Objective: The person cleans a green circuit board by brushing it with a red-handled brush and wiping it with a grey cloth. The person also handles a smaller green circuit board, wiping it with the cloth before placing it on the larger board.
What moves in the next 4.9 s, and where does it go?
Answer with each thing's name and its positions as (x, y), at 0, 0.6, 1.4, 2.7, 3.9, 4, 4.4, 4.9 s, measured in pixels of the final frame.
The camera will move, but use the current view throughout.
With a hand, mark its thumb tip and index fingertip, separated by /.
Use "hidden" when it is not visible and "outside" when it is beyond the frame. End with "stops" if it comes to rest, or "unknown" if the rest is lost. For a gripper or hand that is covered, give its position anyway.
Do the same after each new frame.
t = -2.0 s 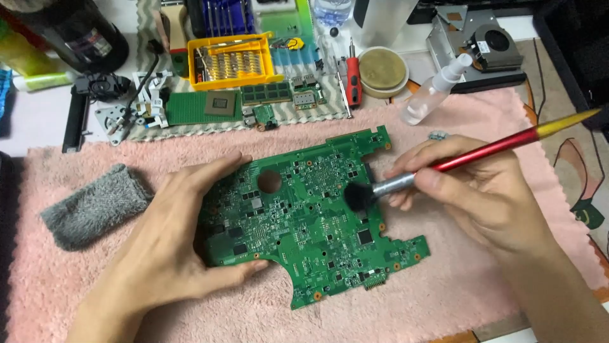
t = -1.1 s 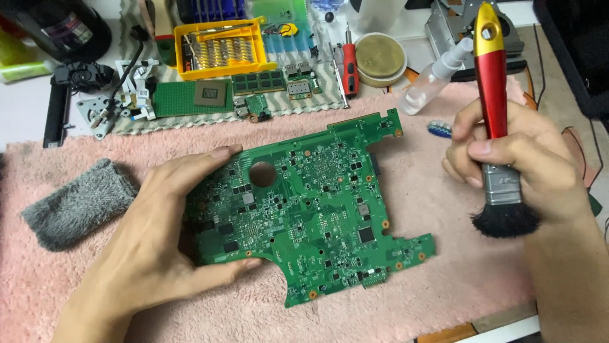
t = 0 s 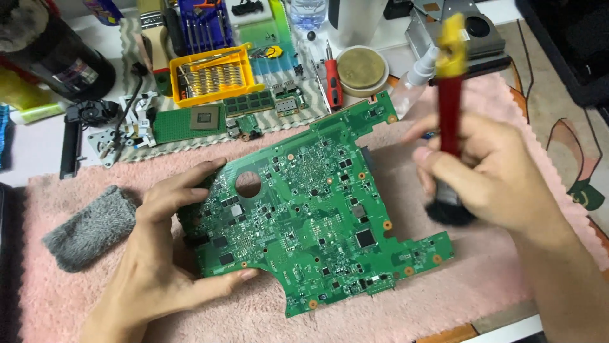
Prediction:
green circuit board: (300, 210) (303, 212) (298, 214) (301, 213) (301, 213) (302, 211) (313, 218) (303, 235)
red-handled brush: (450, 124) (430, 154) (398, 180) (437, 171) (439, 169) (443, 163) (451, 137) (494, 146)
left hand: (250, 279)/(201, 198) (246, 281)/(204, 171) (256, 273)/(208, 172) (244, 282)/(187, 159) (247, 284)/(188, 162) (246, 283)/(186, 166) (252, 290)/(188, 181) (250, 301)/(207, 178)
right hand: (423, 158)/(410, 147) (403, 185)/(380, 180) (363, 228)/(360, 179) (400, 216)/(430, 229) (410, 198)/(386, 167) (412, 194)/(389, 166) (419, 155)/(408, 169) (493, 100)/(481, 131)

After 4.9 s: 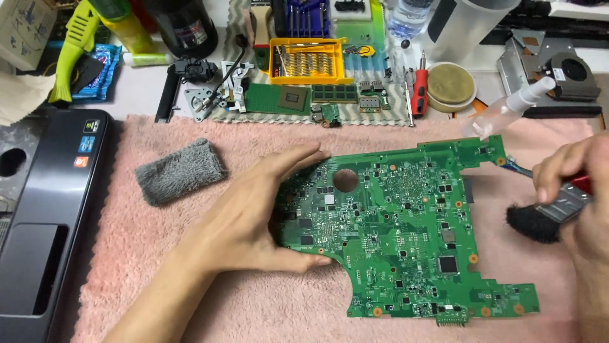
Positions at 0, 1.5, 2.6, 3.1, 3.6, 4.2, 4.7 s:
green circuit board: (392, 221) (395, 211) (391, 217) (393, 216) (392, 217) (383, 204) (360, 198)
red-handled brush: (582, 188) (575, 146) (555, 159) (550, 157) (543, 157) (572, 199) (478, 300)
left hand: (323, 270)/(312, 148) (314, 261)/(297, 141) (315, 263)/(305, 138) (319, 263)/(309, 137) (319, 262)/(306, 139) (316, 251)/(299, 133) (316, 245)/(296, 133)
right hand: (594, 141)/(570, 170) (526, 148)/(520, 137) (513, 161)/(490, 160) (508, 147)/(504, 196) (507, 146)/(504, 186) outside/(554, 162) (407, 283)/(401, 264)

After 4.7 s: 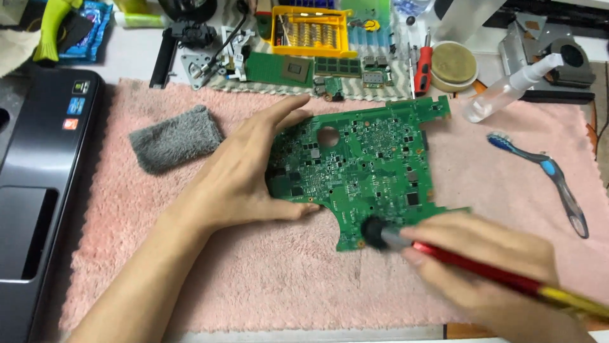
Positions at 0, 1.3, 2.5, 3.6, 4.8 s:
green circuit board: (364, 170) (387, 178) (387, 181) (355, 180) (350, 179)
red-handled brush: (476, 269) (552, 150) (556, 149) (481, 263) (433, 260)
right hand: (407, 255)/(402, 236) (556, 134)/(483, 115) (552, 129)/(482, 122) (406, 250)/(408, 249) (351, 256)/(353, 273)

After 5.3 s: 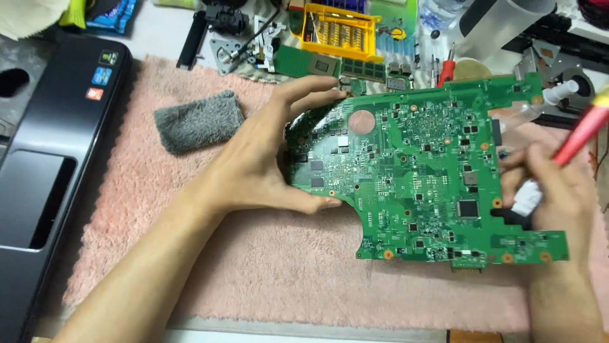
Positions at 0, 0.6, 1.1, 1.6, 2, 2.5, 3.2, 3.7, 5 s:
green circuit board: (409, 170) (402, 166) (399, 171) (401, 171) (415, 168) (420, 184) (407, 185) (425, 209) (435, 232)
red-handled brush: (567, 152) (532, 170) (531, 171) (533, 169) (581, 149) outside (563, 280) outside outside
left hand: (335, 208)/(329, 85) (335, 208)/(332, 82) (336, 209)/(334, 83) (335, 209)/(331, 85) (337, 209)/(334, 85) (367, 228)/(368, 119) (350, 230)/(356, 123) (352, 241)/(358, 129) (360, 253)/(371, 132)
right hand: (531, 147)/(510, 162) (495, 185)/(465, 191) (491, 192)/(473, 186) (493, 192)/(471, 186) (506, 171)/(492, 193) (443, 282)/(459, 269) (421, 261)/(428, 246) (549, 234)/(548, 217) (533, 259)/(522, 217)

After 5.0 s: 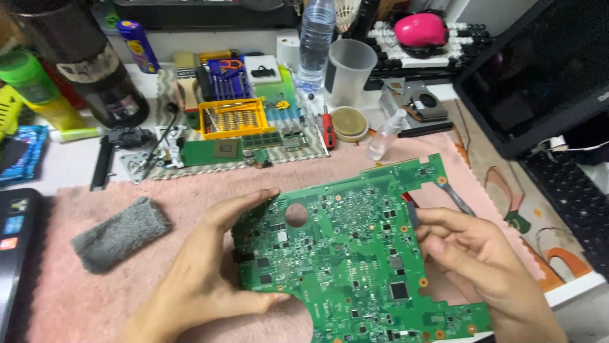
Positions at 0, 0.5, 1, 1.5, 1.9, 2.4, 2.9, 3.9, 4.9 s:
green circuit board: (344, 255) (345, 255) (342, 257) (338, 241) (337, 250) (338, 247) (333, 239) (337, 245) (338, 248)
left hand: (281, 301)/(256, 197) (282, 299)/(256, 195) (280, 302)/(254, 188) (287, 295)/(256, 193) (276, 295)/(250, 181) (279, 295)/(251, 188) (277, 294)/(248, 185) (275, 295)/(249, 183) (275, 299)/(255, 187)
right hand: (430, 247)/(414, 215) (424, 247)/(412, 213) (424, 244)/(410, 216) (376, 230)/(394, 205) (410, 253)/(398, 206) (393, 263)/(389, 207) (392, 226)/(395, 189) (431, 222)/(410, 226) (404, 233)/(423, 224)

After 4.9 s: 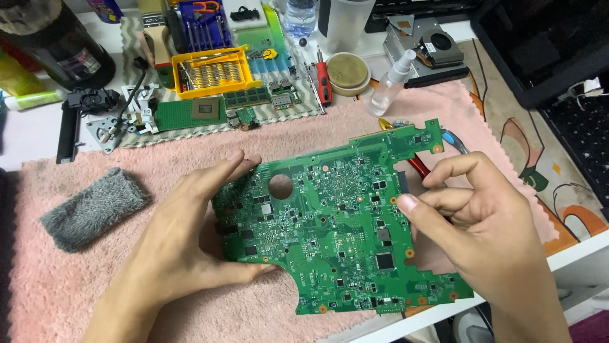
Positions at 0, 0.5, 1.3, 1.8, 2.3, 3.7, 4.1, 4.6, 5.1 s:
green circuit board: (328, 227) (330, 225) (348, 231) (347, 216) (323, 227) (306, 239) stops
folded grey cloth: (95, 210) (95, 210) (95, 210) (95, 210) (95, 210) (139, 219) (236, 232) (221, 182) (217, 214)
left hand: (266, 275)/(234, 156) (269, 278)/(237, 155) (273, 299)/(205, 136) (210, 235)/(224, 202) (206, 248)/(224, 245) (112, 257)/(109, 238) (200, 269)/(162, 227) (224, 313)/(147, 185) (221, 302)/(131, 181)
right hand: (408, 201)/(430, 191) (414, 198)/(429, 187) (417, 182)/(398, 175) (416, 169)/(401, 170) (378, 187)/(361, 182) (274, 296)/(251, 207) (209, 267)/(217, 251) (191, 208)/(192, 189) (221, 217)/(195, 223)

